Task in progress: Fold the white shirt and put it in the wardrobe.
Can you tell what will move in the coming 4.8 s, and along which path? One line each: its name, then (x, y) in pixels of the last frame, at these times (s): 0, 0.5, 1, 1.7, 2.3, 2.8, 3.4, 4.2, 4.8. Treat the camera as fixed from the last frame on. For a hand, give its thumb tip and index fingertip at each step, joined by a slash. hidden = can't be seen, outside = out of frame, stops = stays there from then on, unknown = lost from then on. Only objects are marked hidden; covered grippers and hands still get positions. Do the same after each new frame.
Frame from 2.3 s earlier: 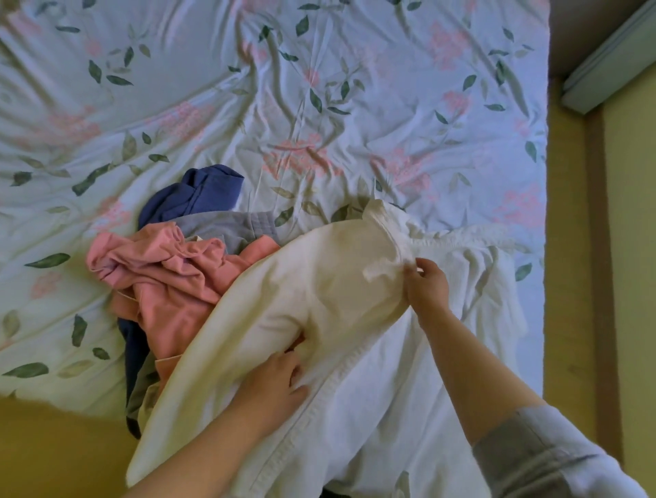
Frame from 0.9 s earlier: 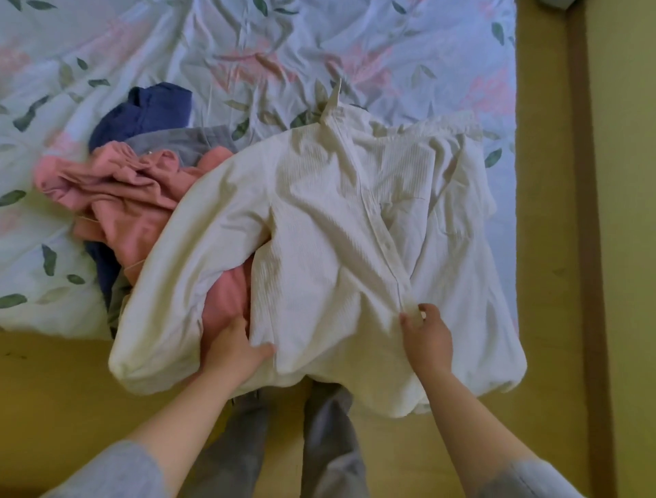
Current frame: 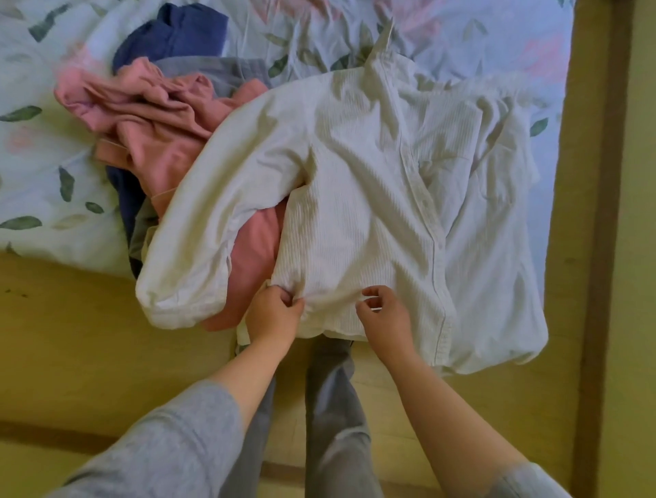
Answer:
white button-up shirt: (395, 205) (394, 209) (392, 209) (345, 216) (330, 211) (337, 188) (310, 138) (285, 137) (293, 126)
left hand: (303, 298)/(295, 304) (284, 326)/(280, 330) (295, 314)/(291, 321) (205, 333)/(206, 327) (183, 310)/(174, 318) (189, 273)/(179, 275) (12, 131)/outside (100, 119)/(97, 139) (73, 91)/(66, 90)
right hand: (361, 300)/(362, 290) (351, 284)/(350, 271) (352, 284)/(352, 272) (256, 193)/(270, 214) (260, 177)/(264, 193) (199, 172)/(185, 146) (144, 60)/(160, 64) (175, 117)/(177, 108) (197, 121)/(196, 121)

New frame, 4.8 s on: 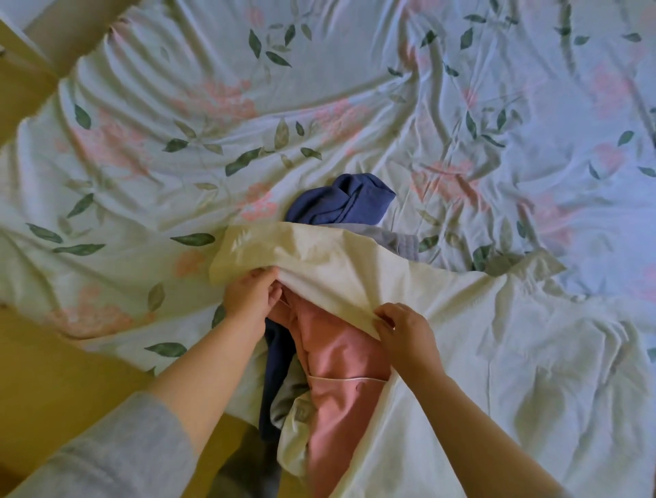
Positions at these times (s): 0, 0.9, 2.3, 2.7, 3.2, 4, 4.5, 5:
white button-up shirt: (497, 390) (481, 388) (491, 383) (484, 380) (487, 392) (481, 389) (476, 406) (480, 425)
left hand: (276, 266)/(272, 267) (307, 248)/(312, 220) (391, 348)/(387, 350) (360, 357)/(356, 364) (377, 355)/(375, 364) (376, 349)/(371, 350) (367, 444)/(361, 445) outside
right hand: (378, 320)/(377, 319) (393, 283)/(400, 256) (462, 284)/(467, 283) (454, 285)/(467, 265) (497, 318)/(517, 315) (503, 370)/(501, 383) (470, 477)/(468, 496) outside

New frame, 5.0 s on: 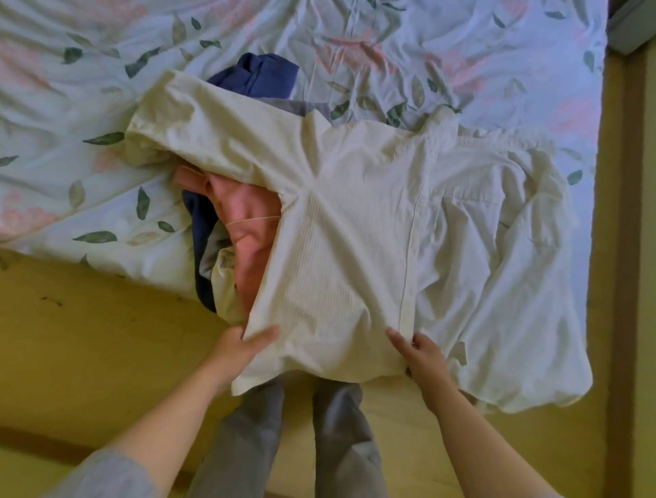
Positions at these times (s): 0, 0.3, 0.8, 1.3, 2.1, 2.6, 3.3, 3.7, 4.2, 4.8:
white button-up shirt: (405, 252) (404, 255) (407, 245) (407, 245) (407, 245) (407, 245) (406, 250) (424, 246) (440, 245) (450, 241)
left hand: (281, 329)/(272, 338) (264, 358)/(258, 358) (259, 320)/(254, 327) (221, 173)/(228, 184) (352, 153)/(355, 158) (521, 230)/(523, 233) (533, 254)/(495, 239) (521, 243)/(520, 246) (535, 157)/(507, 165) (508, 163)/(511, 167)
right hand: (389, 330)/(394, 342) (396, 343)/(400, 353) (401, 307)/(410, 300) (317, 186)/(323, 175) (471, 226)/(467, 219) (607, 259)/(593, 255) (568, 218)/(568, 227) (608, 209)/(596, 215) (533, 231)/(521, 217) (552, 305)/(563, 313)

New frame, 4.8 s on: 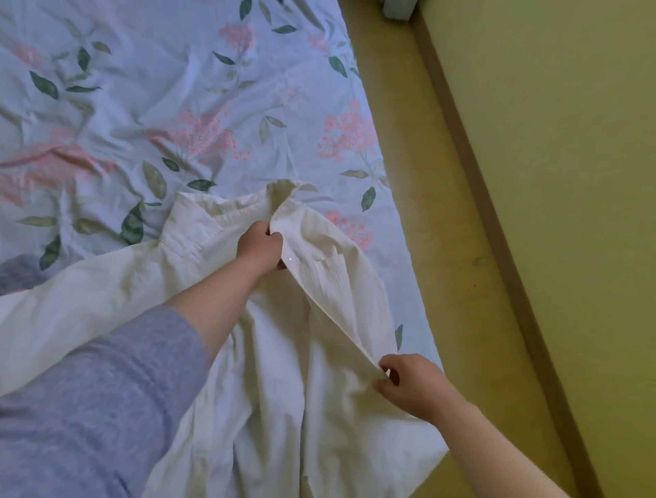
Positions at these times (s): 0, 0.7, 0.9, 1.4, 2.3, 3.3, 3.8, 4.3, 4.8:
white button-up shirt: (251, 354) (203, 378) (203, 378) (227, 355) (224, 349) (226, 362) (223, 374) (226, 383) (225, 382)
left hand: (271, 238)/(280, 236) (215, 297)/(206, 288) (238, 286)/(234, 281) (288, 230)/(288, 198) (315, 320)/(308, 304) (279, 457)/(236, 418) (252, 466)/(253, 467) outside/(248, 485) (212, 481)/(212, 456)
right hand: (378, 381)/(390, 388) (296, 449)/(298, 464) (345, 374)/(339, 382) (365, 288)/(370, 298) (393, 360)/(390, 366) (354, 497)/(343, 491) outside outside outside

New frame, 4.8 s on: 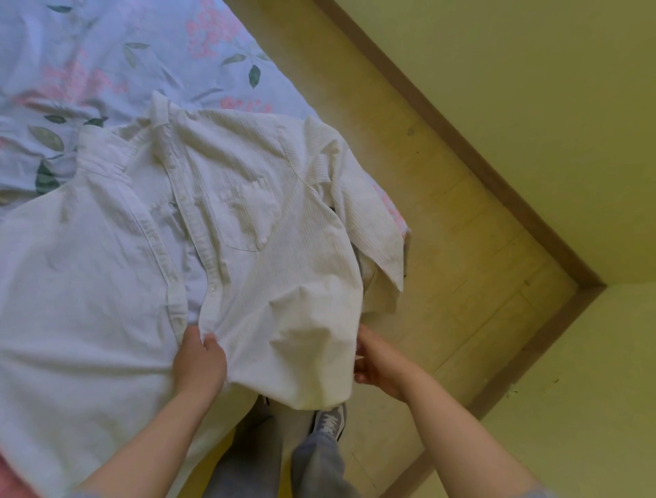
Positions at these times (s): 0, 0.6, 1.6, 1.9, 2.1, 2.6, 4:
white button-up shirt: (190, 267) (196, 271) (193, 270) (197, 271) (195, 273) (192, 273) (197, 209)
left hand: (206, 331)/(203, 323) (207, 339)/(199, 338) (235, 346)/(234, 337) (235, 347)/(233, 336) (242, 347)/(239, 339) (243, 321)/(234, 353) (308, 149)/(298, 139)
right hand: (342, 326)/(328, 332) (370, 338)/(384, 333) (363, 279)/(363, 284) (383, 281)/(374, 287) (398, 269)/(389, 277) (384, 259)/(379, 265) (387, 131)/(409, 143)

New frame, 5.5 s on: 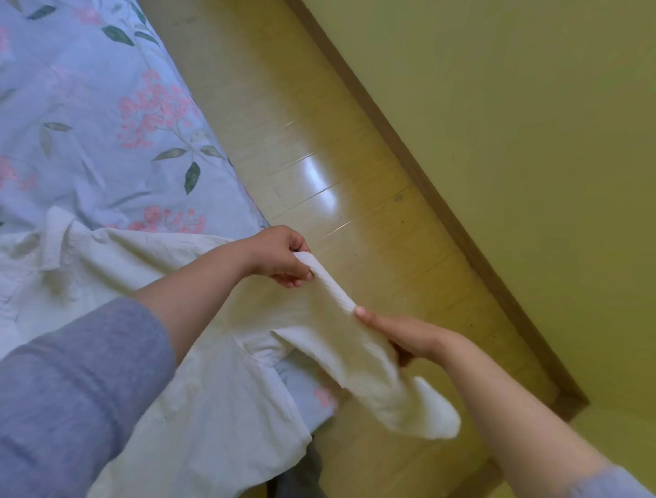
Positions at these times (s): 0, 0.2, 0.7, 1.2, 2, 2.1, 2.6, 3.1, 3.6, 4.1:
white button-up shirt: (174, 385) (170, 384) (146, 386) (195, 390) (221, 430) (229, 434) (210, 427) (64, 380) outside outside
left hand: (308, 277)/(306, 267) (301, 275)/(301, 267) (297, 262)/(299, 260) (291, 241)/(293, 242) (454, 213)/(398, 237) (488, 228)/(410, 241) (464, 240)/(461, 231) (331, 230)/(341, 219) outside outside
right hand: (352, 310)/(365, 349) (318, 292)/(336, 301) (305, 281)/(315, 284) (414, 322)/(440, 312) (491, 298)/(516, 302) (490, 301)/(519, 306) (524, 316)/(471, 291) (643, 224)/(627, 247) unknown

